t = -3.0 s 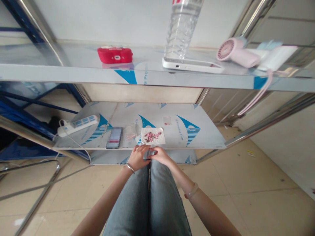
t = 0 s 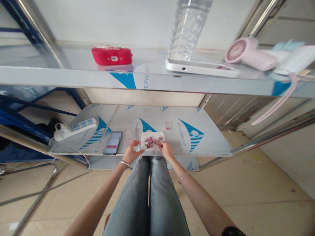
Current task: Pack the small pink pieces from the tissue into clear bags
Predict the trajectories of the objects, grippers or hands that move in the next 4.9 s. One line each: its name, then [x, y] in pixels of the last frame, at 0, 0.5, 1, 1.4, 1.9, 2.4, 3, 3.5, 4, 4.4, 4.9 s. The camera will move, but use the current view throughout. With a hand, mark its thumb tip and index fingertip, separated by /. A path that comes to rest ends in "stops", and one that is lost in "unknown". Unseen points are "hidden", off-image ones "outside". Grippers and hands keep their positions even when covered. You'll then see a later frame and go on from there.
small clear plastic bag: [140, 148] [144, 145] [144, 144] [145, 144] [145, 144] [145, 144] [144, 145] [146, 145] [144, 146] stops
left hand: [143, 150]/[140, 144] [148, 149]/[145, 142] [148, 146]/[144, 139] [148, 148]/[147, 139] [149, 148]/[147, 140] [148, 147]/[146, 140] [147, 149]/[145, 141] [149, 150]/[148, 142] [147, 150]/[146, 142] stops
right hand: [158, 145]/[158, 144] [154, 135]/[153, 134] unknown

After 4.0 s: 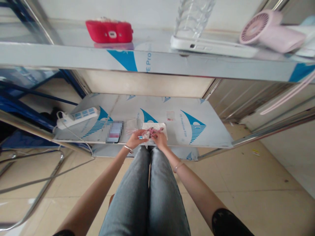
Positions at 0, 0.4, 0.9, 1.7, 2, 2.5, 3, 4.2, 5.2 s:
small clear plastic bag: [145, 136] [145, 136] [144, 136] [144, 136] [143, 136] [142, 138] [141, 138] [144, 139] [151, 145]
left hand: [148, 140]/[147, 132] [148, 140]/[147, 132] [147, 140]/[145, 132] [147, 140]/[145, 132] [146, 140]/[145, 131] [146, 140]/[144, 132] [145, 140]/[143, 132] [148, 139]/[143, 133] [147, 139]/[144, 138]
right hand: [153, 136]/[153, 136] [150, 130]/[150, 131] [153, 135]/[153, 134] [150, 126]/[150, 126] [145, 131]/[145, 132] [150, 137]/[151, 136] [149, 138]/[151, 137] [145, 142]/[146, 131] [159, 138]/[159, 137]

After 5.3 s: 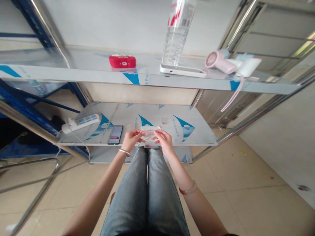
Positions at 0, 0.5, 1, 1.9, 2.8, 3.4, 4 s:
small clear plastic bag: [149, 138] [150, 140] [151, 142] [152, 144] [152, 145] [155, 147] [158, 148]
left hand: [146, 132]/[143, 134] [147, 135]/[145, 136] [149, 137]/[148, 138] [151, 139]/[151, 140] [152, 140]/[152, 141] [154, 140]/[154, 142] [155, 146]/[152, 148]
right hand: [155, 132]/[155, 132] [156, 133]/[155, 134] [154, 137]/[154, 137] [154, 139]/[152, 139] [152, 141]/[152, 141] [155, 141]/[157, 146] [156, 147]/[164, 152]

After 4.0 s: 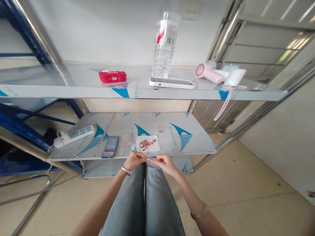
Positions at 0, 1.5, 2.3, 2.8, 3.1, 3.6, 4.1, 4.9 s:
small clear plastic bag: [152, 162] [162, 132] [162, 129] stops
small clear plastic bag: hidden hidden hidden hidden [127, 141] [133, 148] [143, 152] [149, 153]
right hand: [151, 159]/[161, 165] [165, 137]/[163, 136] [163, 132]/[166, 128] [152, 155]/[155, 148] [150, 157]/[152, 151] [146, 156]/[146, 156] [144, 151]/[142, 153] [150, 152]/[150, 157]

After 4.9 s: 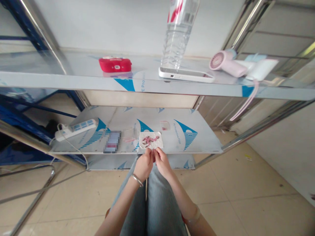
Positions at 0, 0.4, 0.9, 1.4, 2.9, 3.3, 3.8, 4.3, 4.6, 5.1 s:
small clear plastic bag: [153, 152] [150, 154] [153, 156] [153, 152] [144, 148] [140, 146] [139, 143] stops
left hand: [152, 153]/[153, 156] [146, 152]/[147, 154] [150, 157]/[151, 153] [154, 159]/[153, 147] [149, 149]/[144, 144] [140, 141]/[146, 143] [138, 136]/[145, 141] [133, 134]/[144, 139] stops
right hand: [154, 150]/[154, 156] [153, 152]/[153, 154] [152, 158]/[151, 152] [152, 155]/[150, 152] [152, 137]/[152, 137] [149, 135]/[149, 134] [146, 136]/[145, 136] [149, 144]/[149, 145] [147, 134]/[146, 135] [149, 143]/[149, 144]

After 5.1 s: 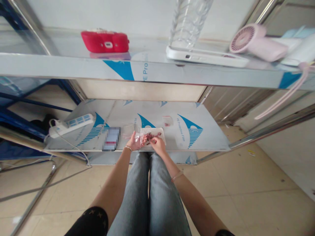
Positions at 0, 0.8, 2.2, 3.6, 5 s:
small clear plastic bag: [139, 139] [140, 139] [140, 139] [140, 139] [138, 147]
left hand: [135, 131]/[145, 136] [136, 131]/[145, 137] [136, 131]/[145, 136] [136, 132]/[145, 136] [136, 138]/[142, 144]
right hand: [150, 140]/[150, 142] [143, 131]/[143, 132] [145, 131]/[144, 132] [152, 141]/[152, 141] [147, 142]/[146, 141]

